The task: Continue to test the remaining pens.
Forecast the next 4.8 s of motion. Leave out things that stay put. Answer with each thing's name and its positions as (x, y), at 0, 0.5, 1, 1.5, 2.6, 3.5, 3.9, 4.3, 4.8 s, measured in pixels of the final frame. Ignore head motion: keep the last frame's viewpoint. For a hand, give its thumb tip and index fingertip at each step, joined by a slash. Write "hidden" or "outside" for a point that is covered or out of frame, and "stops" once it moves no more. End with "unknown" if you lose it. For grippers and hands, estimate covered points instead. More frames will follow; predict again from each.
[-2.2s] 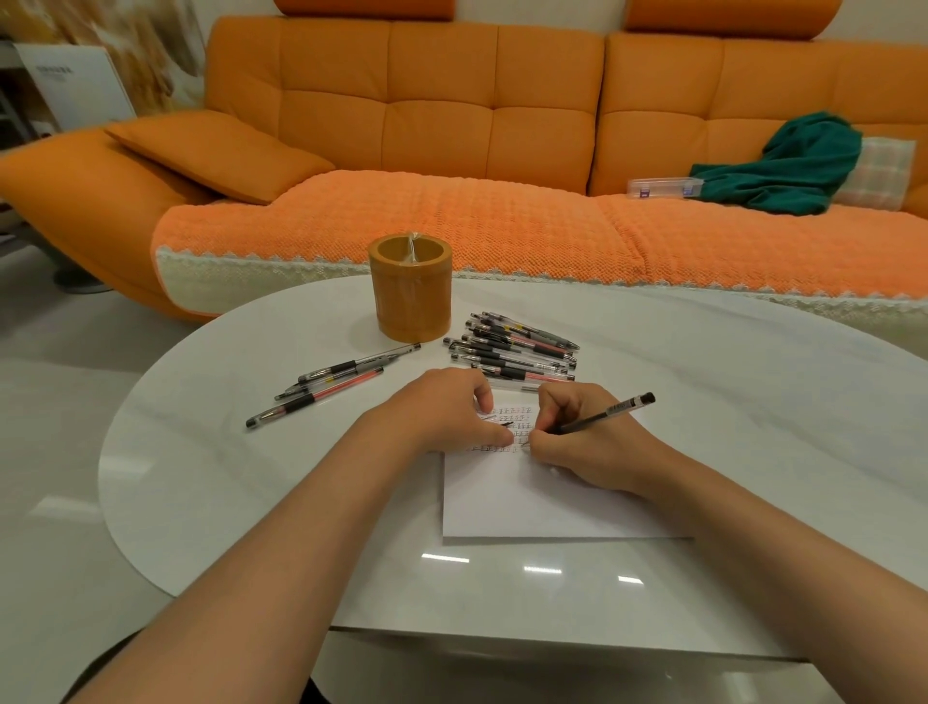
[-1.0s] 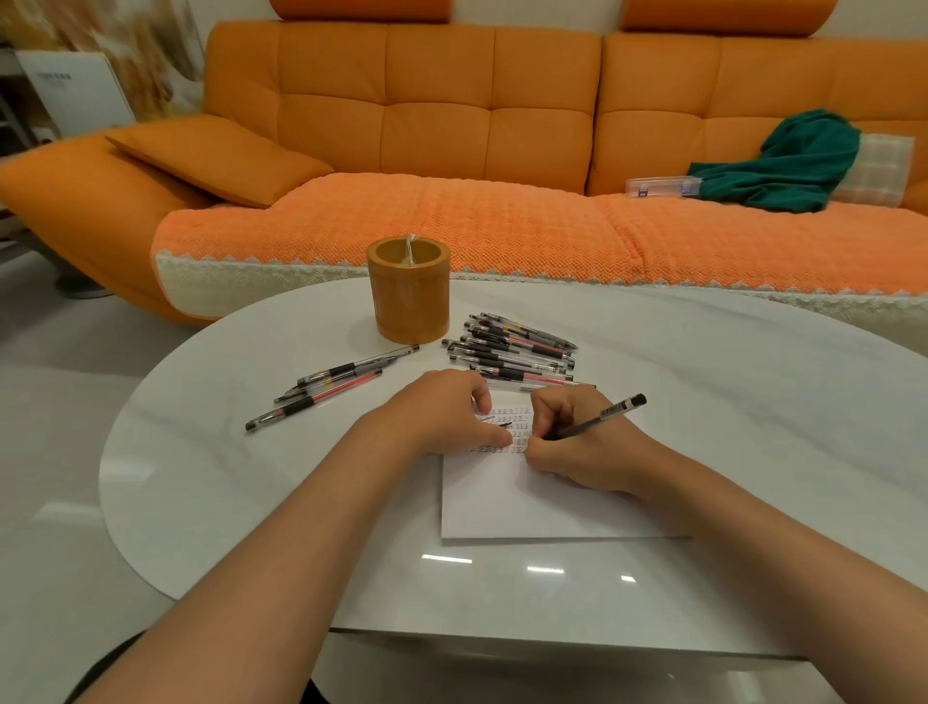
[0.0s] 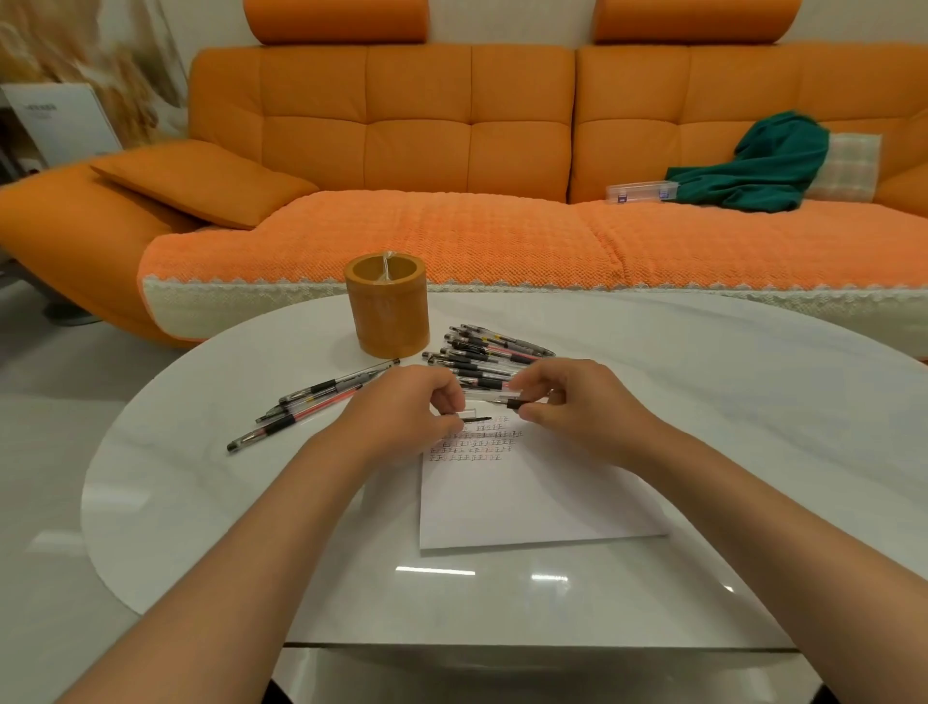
black gel pen: (525, 404) (523, 409) (526, 420) (477, 389) hidden hidden hidden hidden hidden
red gel pen: (299, 417) (299, 417) (299, 417) (299, 417) (410, 397) (507, 403) (537, 417) (539, 418) (528, 388)
clear pen cap with black clip: (473, 418) (490, 413) (507, 427) (438, 386) hidden (457, 398) (498, 416) (499, 418) (478, 423)
left hand: (465, 421)/(466, 407) (496, 416)/(492, 405) (508, 412)/(507, 425) (423, 381)/(425, 370) (410, 391)/(418, 389) (481, 395)/(494, 395) (499, 411)/(501, 413) (506, 407)/(505, 415) (469, 420)/(471, 418)
right hand: (521, 407)/(509, 389) (513, 411)/(494, 412) (482, 420)/(547, 437) (495, 394)/(486, 387) (429, 403)/(414, 376) (494, 406)/(482, 394) (515, 421)/(508, 405) (510, 410)/(518, 425) (537, 394)/(506, 381)

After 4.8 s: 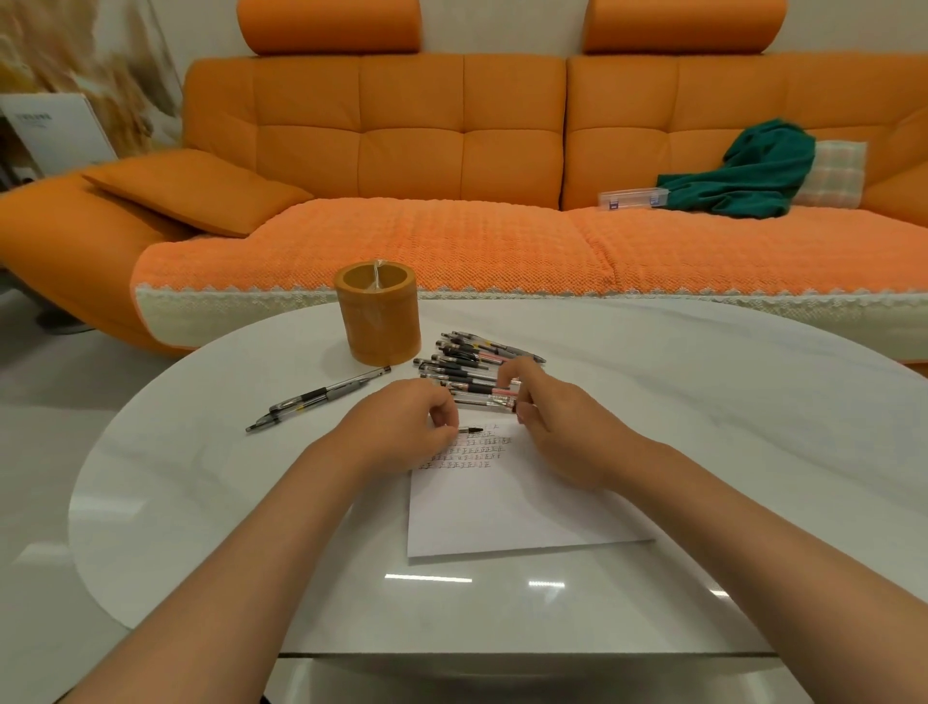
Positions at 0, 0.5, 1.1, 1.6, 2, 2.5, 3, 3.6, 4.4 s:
red gel pen: (515, 395) (526, 401) (551, 425) (549, 431) (550, 433) (550, 434) (550, 435) (533, 423) (514, 410)
left hand: (458, 427)/(460, 425) (475, 438)/(460, 421) (484, 449)/(459, 421) (485, 449)/(458, 422) (484, 448)/(459, 422) (484, 447)/(458, 420) (483, 448)/(458, 421) (468, 438)/(463, 416) (456, 403)/(465, 403)
right hand: (525, 401)/(494, 388) (496, 405)/(478, 402) (504, 454)/(511, 450) (500, 456)/(516, 452) (501, 459)/(516, 458) (499, 457)/(516, 456) (501, 464)/(519, 458) (547, 391)/(501, 376) (501, 408)/(488, 405)

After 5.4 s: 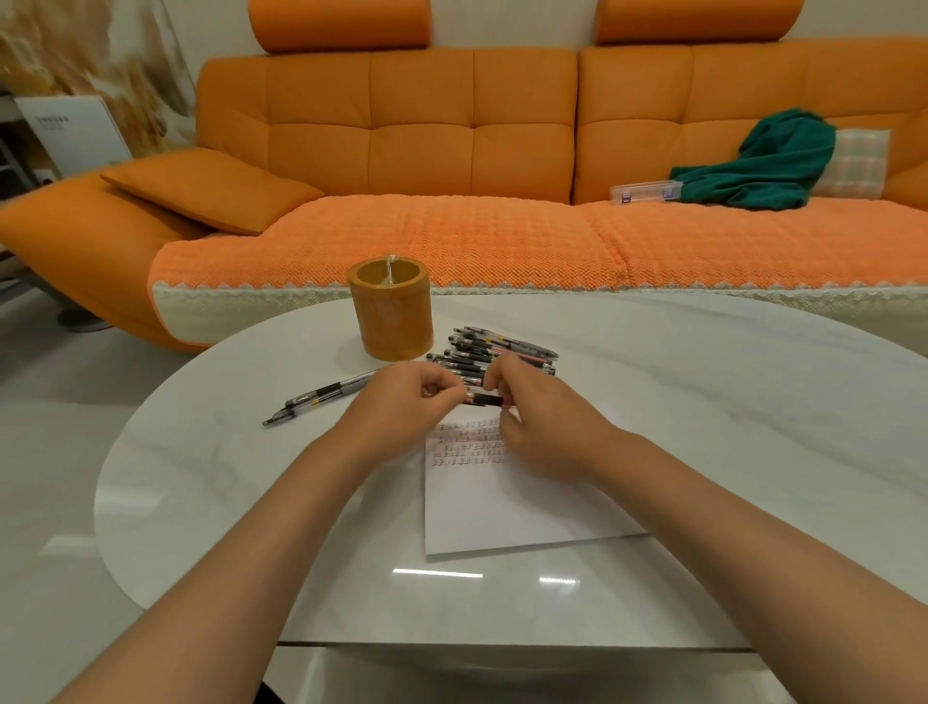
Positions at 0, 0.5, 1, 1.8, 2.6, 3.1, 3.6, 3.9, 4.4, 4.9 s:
red gel pen: (499, 401) (494, 406) (479, 405) stops
grey retractable pen: (318, 404) (318, 404) (318, 404) (334, 403) (413, 392) (509, 441) (500, 431) (522, 412) (565, 396) (556, 418)
left hand: (465, 387)/(467, 390) (477, 459)/(465, 410) (400, 392)/(398, 372) (302, 406)/(317, 386) (410, 397)/(408, 404) (466, 432)/(476, 434) (475, 446)/(474, 436) (479, 449)/(473, 437) (479, 450)/(472, 434) (487, 450)/(469, 435)
right hand: (503, 412)/(490, 394) (493, 402)/(482, 397) (446, 394)/(441, 377) (337, 399)/(332, 391) (428, 390)/(404, 383) (471, 455)/(539, 448) (470, 453)/(514, 441) (532, 389)/(506, 370) (500, 410)/(501, 420) (501, 450)/(514, 446)

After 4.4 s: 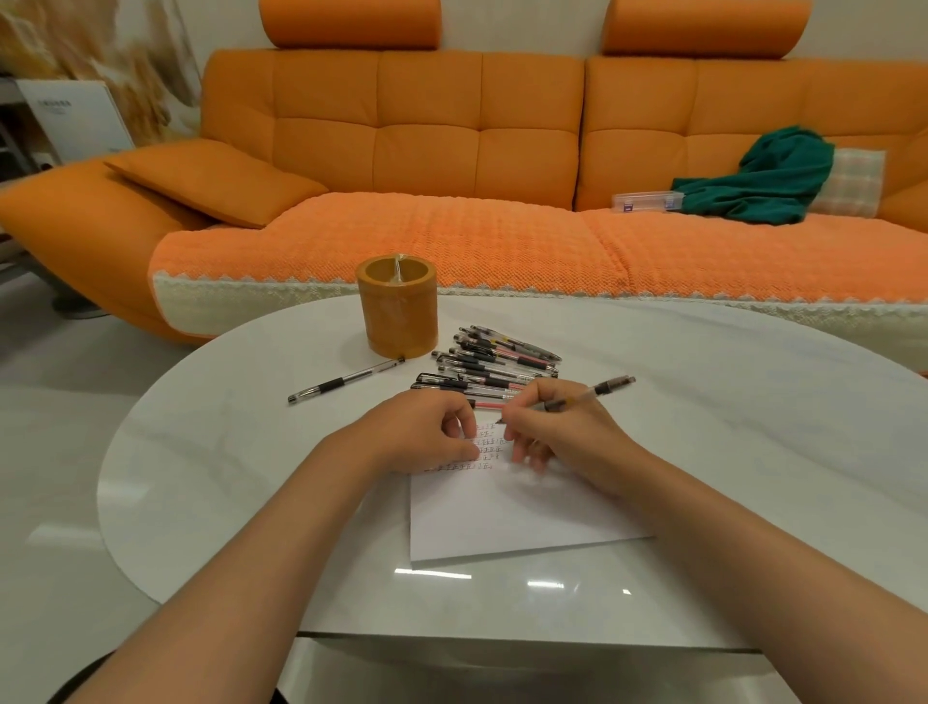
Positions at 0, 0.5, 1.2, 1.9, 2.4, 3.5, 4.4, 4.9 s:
grey retractable pen: (570, 399) (553, 422) (554, 432) (553, 434) (552, 435) (477, 393) (478, 406) (478, 406)
black gel pen: (347, 379) (347, 379) (347, 379) (347, 379) (347, 379) (347, 379) (381, 379) (449, 373)
left hand: (483, 449)/(477, 434) (490, 450)/(474, 434) (493, 450)/(475, 433) (493, 451)/(475, 434) (492, 449)/(475, 434) (424, 385)/(435, 375) (357, 385)/(379, 366) (433, 370)/(454, 356)
right hand: (506, 410)/(507, 421) (506, 450)/(519, 447) (505, 452)/(526, 450) (506, 455)/(527, 453) (501, 457)/(522, 456) (465, 392)/(527, 408) (490, 401)/(474, 399) (482, 380)/(479, 349)

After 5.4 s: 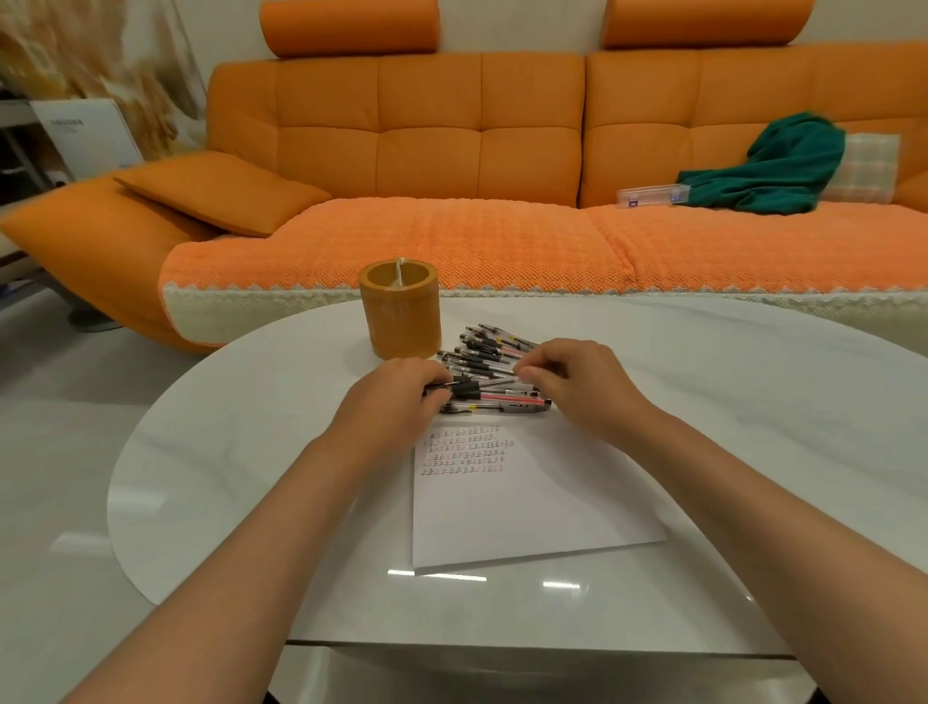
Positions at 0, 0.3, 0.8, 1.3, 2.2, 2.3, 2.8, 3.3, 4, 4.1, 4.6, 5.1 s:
black gel pen: (486, 385) (506, 394) (525, 403) (528, 403) (563, 424) (566, 425) (566, 431) (567, 436) (568, 442) (568, 441) (576, 423) (559, 414)
clear pen cap with black clip: hidden hidden (497, 408) (492, 407) (468, 426) (470, 428) (472, 431) (471, 430) (470, 430) (472, 430) (472, 430) (472, 406)
left hand: (450, 386)/(454, 372) (495, 398)/(494, 384) (500, 403)/(498, 400) (488, 402)/(488, 402) (492, 443)/(481, 421) (492, 443)/(481, 422) (504, 455)/(481, 421) (504, 454)/(480, 421) (504, 452)/(480, 419) (504, 454)/(480, 420) (506, 452)/(481, 422) (474, 415)/(477, 402)
right hand: (524, 369)/(514, 372) (493, 397)/(487, 399) (503, 400)/(514, 415) (503, 397)/(495, 386) (518, 446)/(513, 437) (519, 450)/(522, 447) (514, 454)/(530, 453) (515, 459)/(533, 457) (513, 460)/(533, 458) (514, 463)/(533, 462) (518, 439)/(529, 437) (554, 377)/(525, 366)

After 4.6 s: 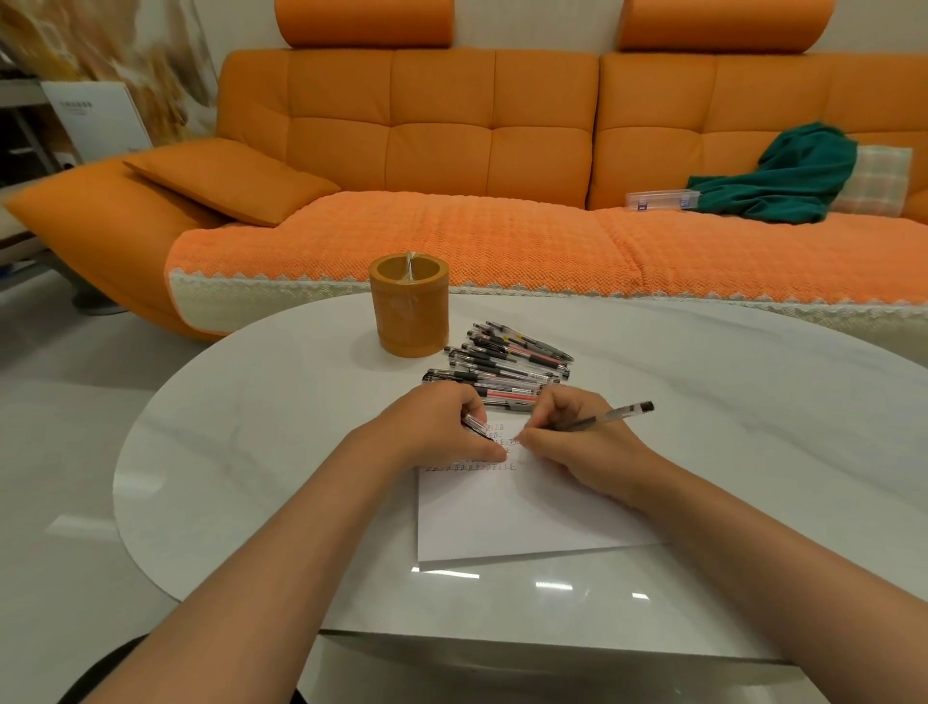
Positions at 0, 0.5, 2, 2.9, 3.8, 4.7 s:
black gel pen: (587, 422) (568, 414) (532, 427) (513, 425) (485, 410) hidden
clear pen cap with black clip: (478, 427) (479, 403) (506, 432) hidden hidden hidden
left hand: (512, 450)/(487, 419) (480, 412)/(484, 398) (526, 400)/(520, 436) (505, 422)/(503, 436) (453, 400)/(451, 398) (465, 383)/(473, 367)
right hand: (524, 437)/(536, 436) (563, 376)/(534, 365) (479, 440)/(540, 443) (471, 431)/(540, 442) (513, 399)/(488, 401) (486, 393)/(487, 393)

